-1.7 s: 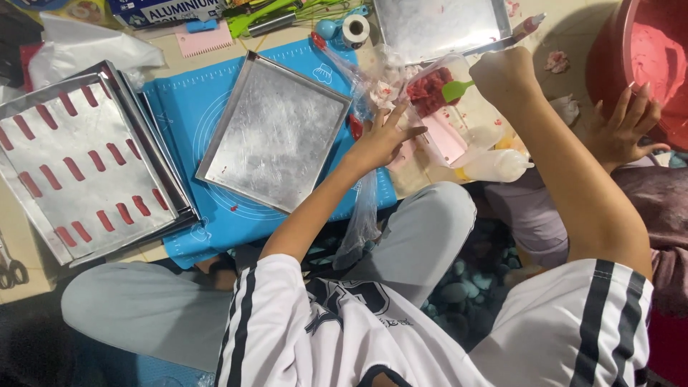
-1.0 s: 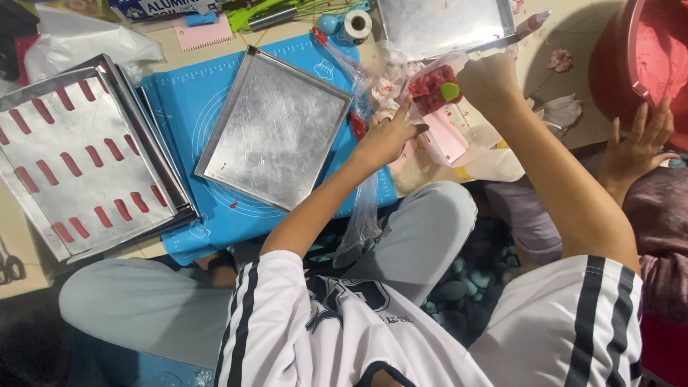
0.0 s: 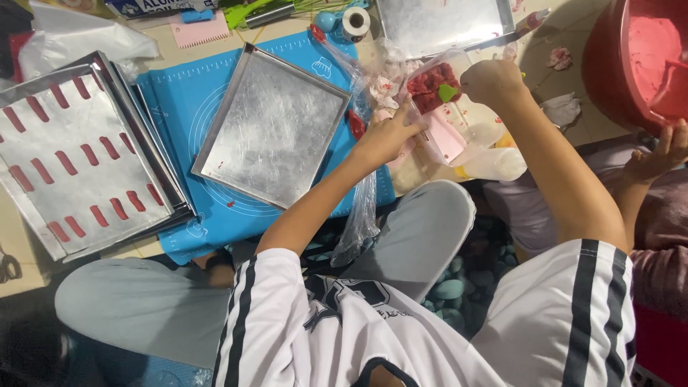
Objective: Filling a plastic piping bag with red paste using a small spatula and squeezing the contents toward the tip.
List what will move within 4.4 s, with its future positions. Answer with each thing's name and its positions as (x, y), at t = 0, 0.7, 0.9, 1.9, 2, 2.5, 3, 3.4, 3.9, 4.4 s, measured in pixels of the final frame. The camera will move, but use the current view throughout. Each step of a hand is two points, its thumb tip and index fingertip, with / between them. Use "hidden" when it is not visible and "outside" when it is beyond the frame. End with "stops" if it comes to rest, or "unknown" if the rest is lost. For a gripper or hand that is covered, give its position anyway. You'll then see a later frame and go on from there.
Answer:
small green spatula: (451, 92) (447, 95) (444, 100) (446, 109) (448, 106) (477, 111) (455, 141) (394, 187) (366, 189) (365, 198)
clear plastic piping bag: (362, 202) (362, 202) (362, 202) (362, 202) (362, 202) (362, 202) (362, 184) (349, 203) (334, 212) (348, 198)
left hand: (411, 140)/(424, 125) (406, 140)/(425, 125) (407, 138)/(425, 125) (347, 225)/(356, 206) (358, 237)/(359, 204) (366, 214)/(361, 190) (337, 180)/(343, 182) (353, 190)/(342, 162) (346, 162)/(348, 177) (338, 157)/(348, 157)
right hand: (471, 83)/(478, 88) (455, 93)/(462, 93) (452, 98)/(456, 97) (458, 114)/(436, 95) (464, 110)/(458, 111) (480, 120)/(469, 93) (457, 151)/(456, 118) (402, 198)/(400, 158) (368, 201)/(371, 165) (373, 207)/(368, 184)

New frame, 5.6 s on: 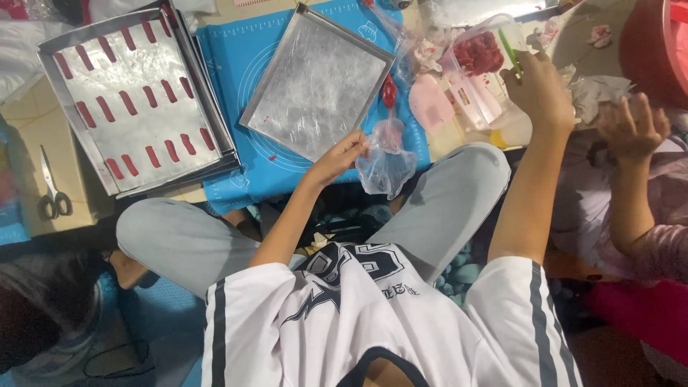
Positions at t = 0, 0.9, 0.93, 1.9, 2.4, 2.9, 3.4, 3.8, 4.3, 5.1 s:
small green spatula: (511, 54) (482, 107) stops
clear plastic piping bag: (386, 156) (385, 78) (392, 66) (231, 58) (179, 85) (169, 89) (195, 91) (186, 92) (210, 97) (221, 118)
left hand: (365, 146)/(364, 152) (298, 91)/(313, 99) (290, 95)/(304, 101) (267, 152)/(292, 170) (241, 139)/(219, 128) (225, 129)/(218, 130) (234, 146)/(222, 135) (234, 142)/(241, 131) (220, 133)/(232, 139) (214, 128)/(220, 140)
right hand: (510, 76)/(516, 59) (393, 113)/(393, 92) (402, 107)/(398, 85) (297, 70)/(287, 58) (224, 108)/(227, 104) (233, 112)/(212, 114) (253, 99)/(232, 109) (230, 115)/(231, 82) (249, 127)/(262, 149) (247, 139)/(245, 156)

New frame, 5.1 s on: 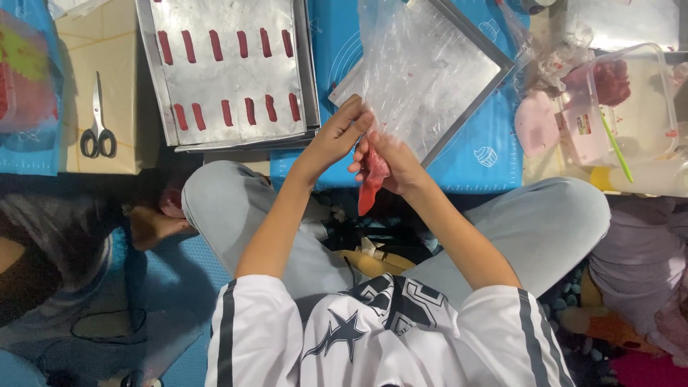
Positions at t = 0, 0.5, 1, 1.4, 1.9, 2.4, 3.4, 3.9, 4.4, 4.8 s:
clear plastic piping bag: (392, 108) (391, 111) (395, 109) (416, 96) (482, 87) (401, 188) (379, 193) (389, 189) stops
left hand: (372, 116)/(369, 129) (372, 115)/(368, 133) (372, 115)/(369, 134) (366, 108)/(371, 117) (421, 193)/(439, 192) (381, 126)/(401, 120) (394, 142)/(400, 151) (406, 159)/(410, 173) (405, 151)/(410, 175) (407, 150)/(410, 174)
right hand: (377, 131)/(365, 148) (390, 116)/(381, 150) (394, 121)/(381, 157) (428, 105)/(399, 132) (451, 100)/(426, 108) (396, 185)/(384, 171) (379, 133)/(387, 158) (434, 122)/(391, 133) (429, 115)/(392, 144) (443, 114)/(410, 136)

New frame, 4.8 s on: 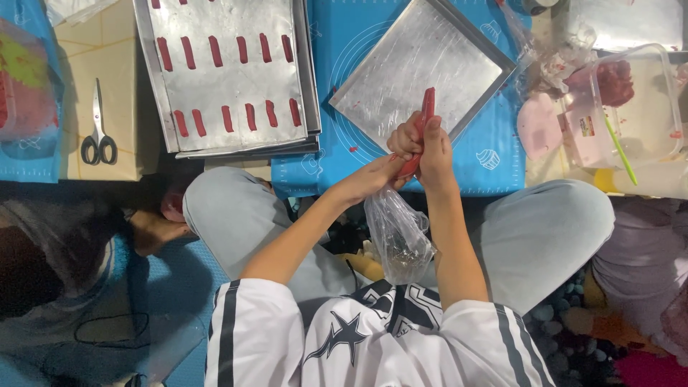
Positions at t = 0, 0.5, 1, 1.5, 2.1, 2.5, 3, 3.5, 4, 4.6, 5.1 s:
clear plastic piping bag: (392, 193) (389, 193) (437, 170) (439, 171) (448, 170) (463, 174) (446, 176) (443, 170) (447, 173) stops
square metal baking tray: (423, 83) (423, 83) (423, 83) (421, 75) (412, 72) (410, 71) (421, 75) stops
left hand: (407, 153)/(410, 177) (401, 152)/(403, 176) (378, 165)/(385, 146) (356, 152)/(371, 116) (358, 155)/(363, 138) (344, 145)/(361, 129) (349, 159)/(357, 130) (345, 168)/(351, 146) stops
right hand: (442, 117)/(410, 140) (413, 120)/(397, 122) (466, 92)/(454, 117) (453, 82)/(442, 119) (455, 92)/(444, 125) (411, 110)/(427, 115) (392, 112)/(402, 117) (360, 119)/(377, 118) (357, 120)/(374, 118) (359, 119)/(375, 119) (365, 119)/(379, 121)

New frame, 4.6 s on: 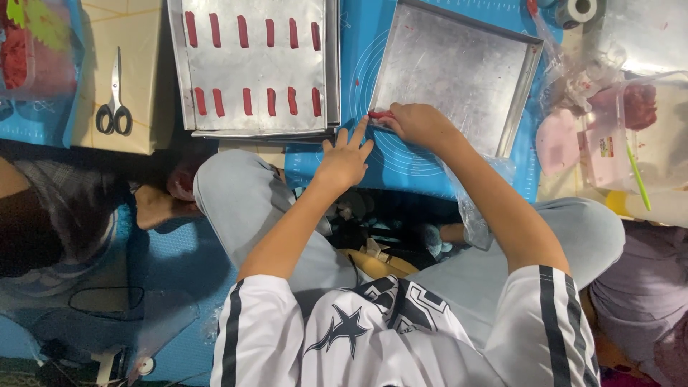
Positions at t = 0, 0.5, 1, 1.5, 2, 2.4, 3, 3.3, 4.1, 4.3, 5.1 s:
clear plastic piping bag: (464, 181) (467, 184) (470, 184) (472, 184) (471, 185) (482, 174) (474, 179) (477, 176) (488, 180) (482, 176) (478, 170)
left hand: (362, 166)/(368, 144) (362, 165)/(368, 143) (362, 164)/(368, 143) (361, 164)/(367, 142) (361, 164)/(370, 141) (360, 163)/(371, 139) (386, 159)/(400, 132) (383, 154)/(398, 131) stops
right hand: (382, 117)/(397, 119) (388, 118)/(401, 121) (394, 118)/(402, 123) (396, 121)/(404, 125) (398, 121)/(408, 129) (433, 131)/(441, 118) (474, 108)/(465, 111) (483, 102)/(476, 104) (487, 96)/(475, 120) (484, 97)/(475, 119) (505, 88)/(489, 111)

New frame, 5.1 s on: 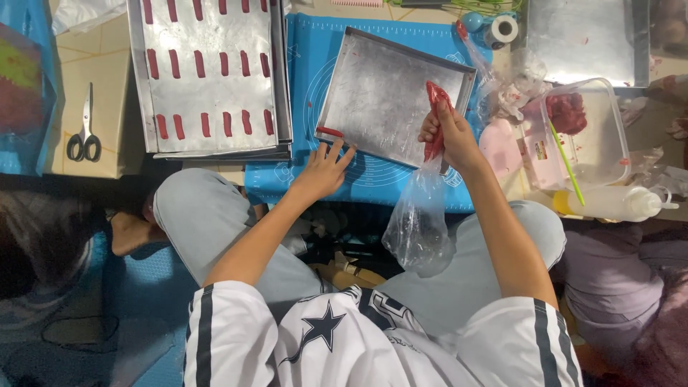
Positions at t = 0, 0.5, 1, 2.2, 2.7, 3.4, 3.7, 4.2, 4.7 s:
clear plastic piping bag: (427, 177) (423, 179) (447, 176) (432, 139) (433, 139) (437, 136) (440, 136) stops
left hand: (343, 167)/(354, 145) (341, 172)/(354, 144) (326, 176)/(333, 145) stops
right hand: (442, 101)/(431, 122) (442, 101)/(430, 116) (443, 97)/(439, 119) (334, 113)/(353, 112) (336, 113)/(353, 112) (338, 114)/(356, 114) (339, 113)/(358, 116) (343, 114)/(360, 118) (348, 115)/(362, 120)

